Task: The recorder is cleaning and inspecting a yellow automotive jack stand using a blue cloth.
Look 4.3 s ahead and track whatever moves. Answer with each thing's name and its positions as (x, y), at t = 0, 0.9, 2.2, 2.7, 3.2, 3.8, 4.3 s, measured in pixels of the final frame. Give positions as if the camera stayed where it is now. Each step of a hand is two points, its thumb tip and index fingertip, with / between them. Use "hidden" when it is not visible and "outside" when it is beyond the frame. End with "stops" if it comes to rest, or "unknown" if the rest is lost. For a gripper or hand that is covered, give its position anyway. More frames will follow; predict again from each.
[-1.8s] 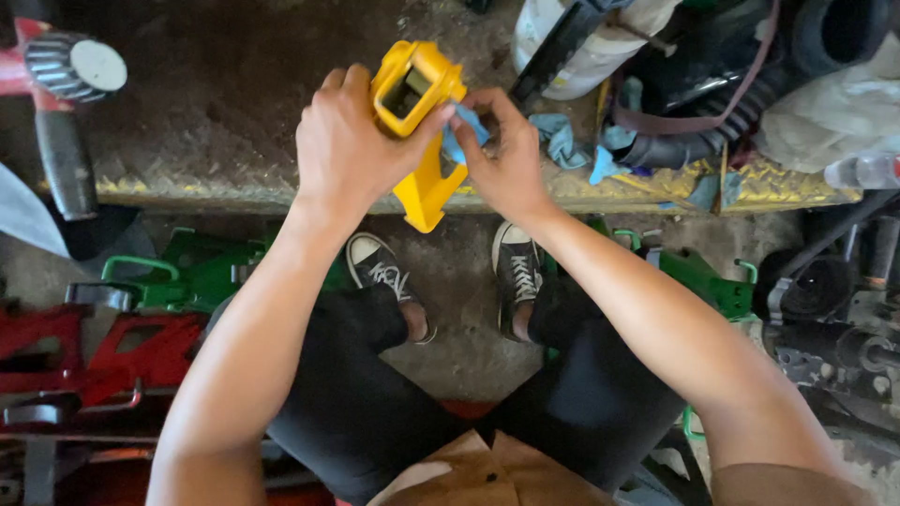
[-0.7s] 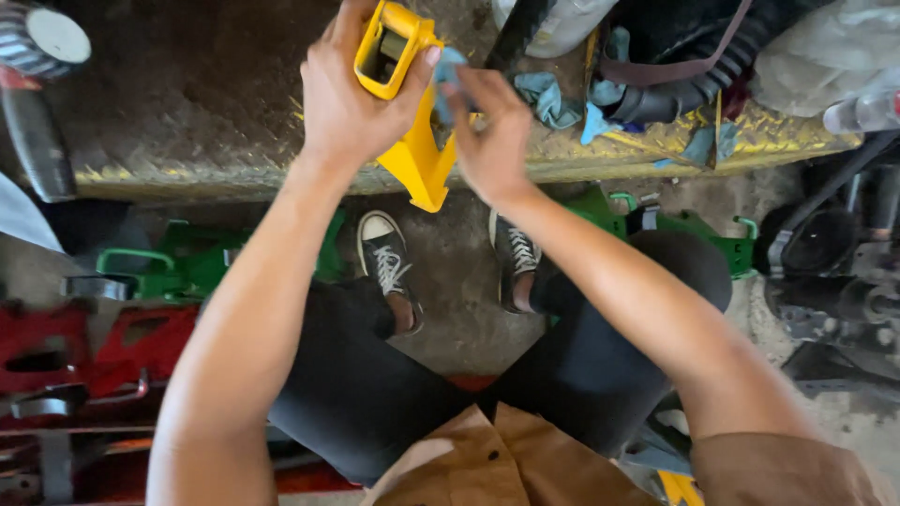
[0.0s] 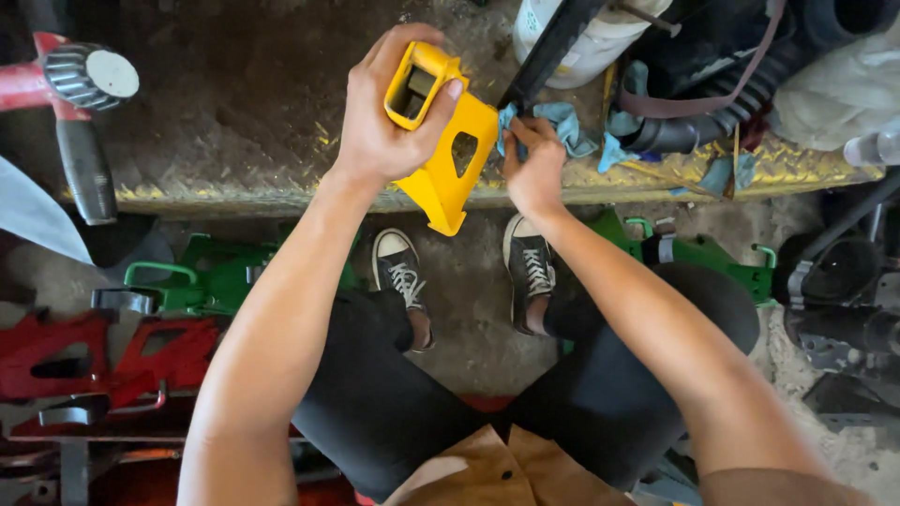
blue cleaning cloth: (506, 126) (490, 94) (441, 212) (460, 189) (474, 176) (492, 122) (472, 102)
left hand: (452, 83)/(439, 42) (459, 93)/(438, 55) (451, 105)/(440, 100) unknown
right hand: (509, 135)/(509, 120) (469, 152)/(496, 104) (445, 222)/(444, 211) (461, 204)/(465, 193) (473, 184)/(485, 170) (493, 130)/(501, 121) (465, 108)/(467, 86)

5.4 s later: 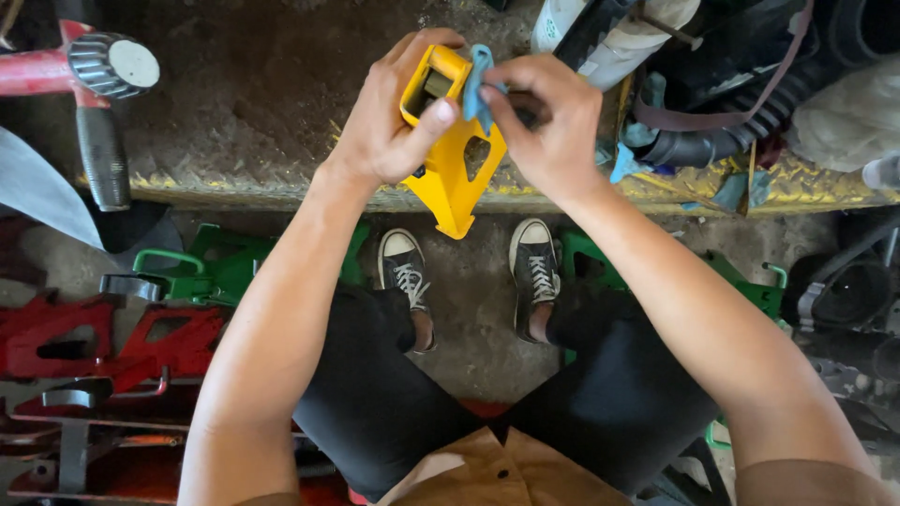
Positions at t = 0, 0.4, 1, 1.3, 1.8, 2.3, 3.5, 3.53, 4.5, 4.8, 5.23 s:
yellow jack stand: (447, 138) (444, 137) (445, 133) (444, 135) (433, 137) (434, 142) (442, 138) (442, 138) (435, 151) stops
blue cleaning cloth: (478, 87) (477, 93) (470, 101) (485, 84) (452, 112) (448, 119) (469, 61) (465, 62) (433, 63) (437, 68) (429, 95)
left hand: (459, 114)/(453, 51) (458, 106)/(451, 50) (452, 104)/(452, 49) (443, 106)/(444, 52) (414, 82)/(443, 48) (421, 80)/(444, 50) (462, 124)/(447, 37) (474, 142)/(448, 37) (466, 144)/(458, 58) (461, 138)/(456, 54) (453, 148)/(458, 52)
right hand: (486, 90)/(487, 69) (497, 89)/(484, 70) (471, 100)/(477, 79) (487, 84)/(494, 64) (459, 113)/(461, 90) (449, 129)/(453, 109) (477, 76)/(466, 47) (475, 76)/(461, 50) (447, 99)/(428, 79) (438, 109)/(433, 88) (441, 156)/(415, 127)

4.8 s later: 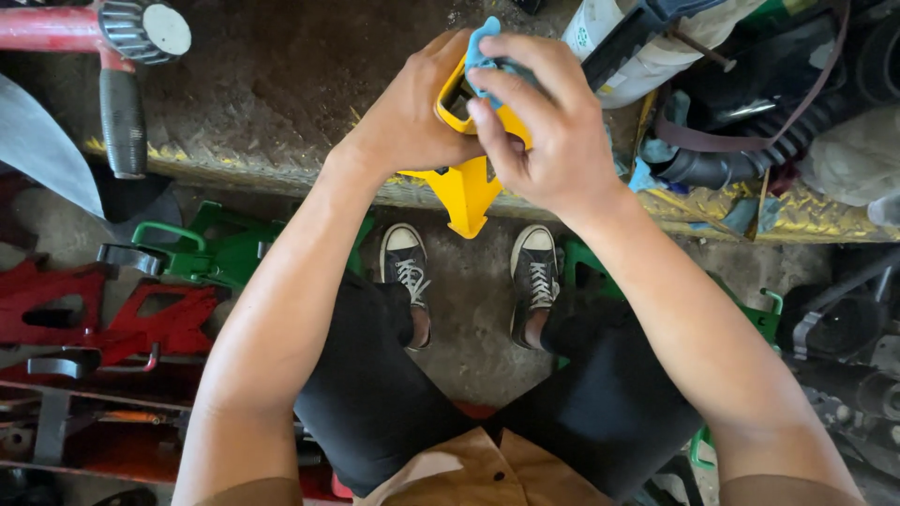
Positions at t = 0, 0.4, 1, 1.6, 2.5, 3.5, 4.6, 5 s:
yellow jack stand: (465, 143) (462, 144) (464, 146) (447, 142) (455, 124) (451, 139) (446, 148) (455, 137)
blue cleaning cloth: (485, 59) (475, 86) (466, 117) (450, 78) (508, 129) (500, 119) (478, 116) (461, 149)
left hand: (493, 133)/(500, 47) (483, 143)/(502, 45) (491, 143)/(505, 46) (468, 124)/(449, 22) (476, 130)/(439, 53) (445, 143)/(426, 89) (466, 110)/(448, 58) (433, 137)/(397, 109)
right hand: (480, 101)/(478, 80) (478, 150)/(457, 118) (470, 132)/(466, 98) (443, 77)/(439, 49) (503, 129)/(523, 123) (496, 129)/(502, 108) (484, 148)/(492, 97) (455, 162)/(464, 134)

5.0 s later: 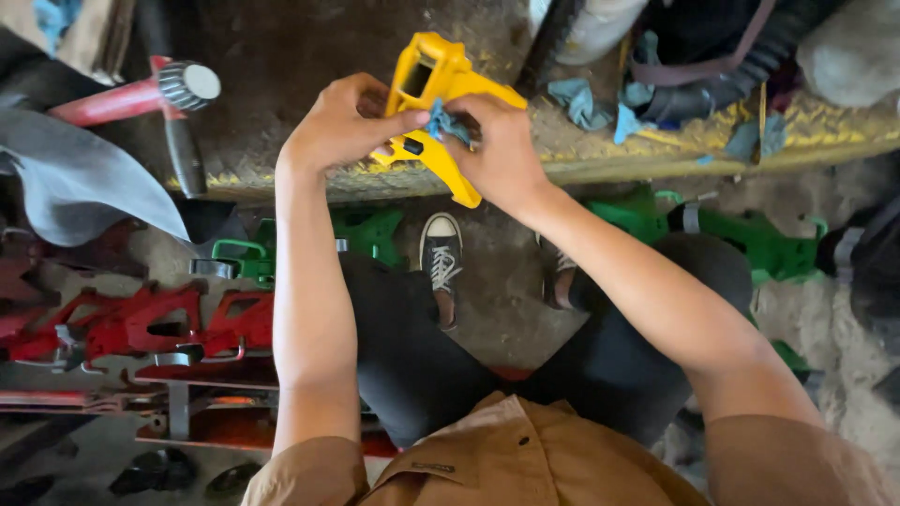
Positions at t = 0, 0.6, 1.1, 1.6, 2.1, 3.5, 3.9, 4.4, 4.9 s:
yellow jack stand: (443, 117) (437, 119) (435, 110) (428, 128) (411, 138) (418, 142) (388, 158) (390, 153) (398, 154)
blue cleaning cloth: (446, 124) (404, 125) (397, 147) (411, 129) (380, 133) (393, 110) (407, 52) (403, 70) (395, 89)
left hand: (422, 118)/(392, 103) (384, 117)/(394, 109) (395, 132)/(400, 106) (388, 128)/(403, 106) (360, 79)/(384, 104) (398, 95)/(411, 108) (409, 67)/(413, 67) (407, 90)/(409, 106) (400, 94)/(407, 121)
right hand: (443, 136)/(446, 111) (417, 164)/(413, 133) (421, 176)/(389, 149) (421, 130)/(404, 135) (382, 123)/(389, 116) (379, 106)/(365, 82) (374, 90)/(349, 49) (376, 85)/(354, 51) (395, 55)/(368, 41)

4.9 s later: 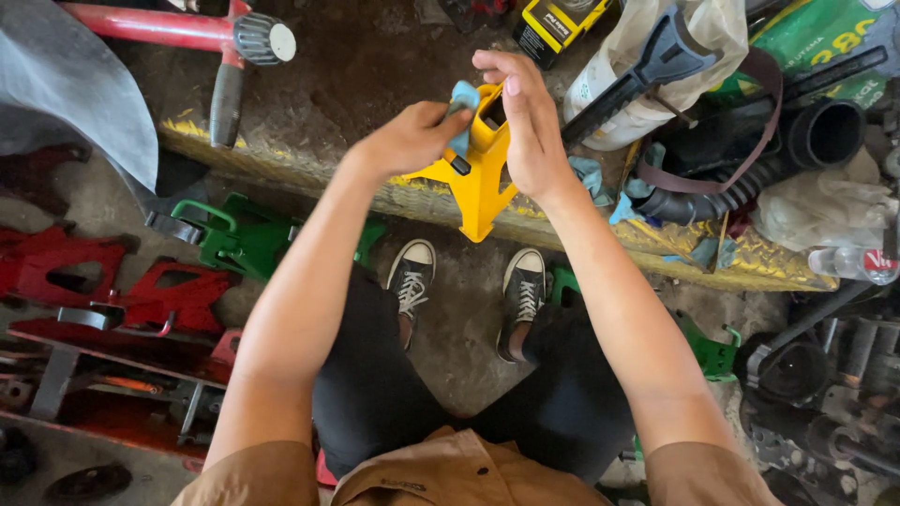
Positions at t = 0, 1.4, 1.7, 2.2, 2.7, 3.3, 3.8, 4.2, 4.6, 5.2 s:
yellow jack stand: (474, 163) (475, 157) (475, 157) (481, 150) (485, 156) (475, 153) (487, 154) (489, 146) (462, 139) (442, 101)
blue cleaning cloth: (463, 110) (504, 102) (509, 107) (517, 84) (520, 83) (475, 117) (509, 106) (557, 84) (559, 104) (558, 99)
left hand: (469, 115)/(460, 139) (486, 93)/(491, 78) (486, 101)/(491, 89) (484, 94)/(488, 87) (489, 101)/(487, 96) (482, 120)/(482, 98) (488, 154)/(495, 79) (517, 125)/(492, 68) (475, 111)/(457, 69) (426, 71)/(405, 30)
right hand: (512, 80)/(478, 62) (515, 78)/(517, 69) (508, 100)/(516, 77) (520, 80)/(529, 71) (537, 101)/(530, 88) (483, 139)/(480, 119) (503, 100)/(517, 83) (548, 88)/(562, 75) (551, 103)/(563, 95) (556, 104)/(566, 92)

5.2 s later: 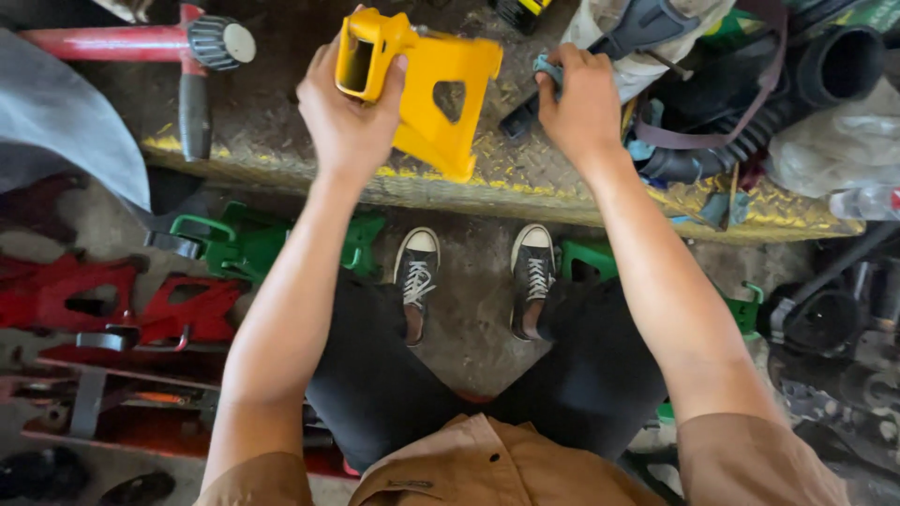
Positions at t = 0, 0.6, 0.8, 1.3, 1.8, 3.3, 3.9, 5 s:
yellow jack stand: (416, 90) (402, 69) (403, 80) (406, 124) (414, 135) (404, 135) (401, 132) (406, 138)
blue cleaning cloth: (546, 70) (511, 49) (478, 62) (436, 71) (479, 35) (467, 108) (449, 164) (421, 158)
left hand: (395, 60)/(366, 19) (419, 119)/(367, 83) (423, 134)/(374, 103) (440, 199)/(378, 178) (447, 217)/(391, 197) stops
right hand: (544, 76)/(553, 61) (511, 59)/(517, 44) (478, 73)/(477, 43) (435, 81)/(435, 75) (480, 62)/(480, 55) (468, 107)/(472, 104) (449, 171)/(450, 167) (429, 154)/(424, 145)

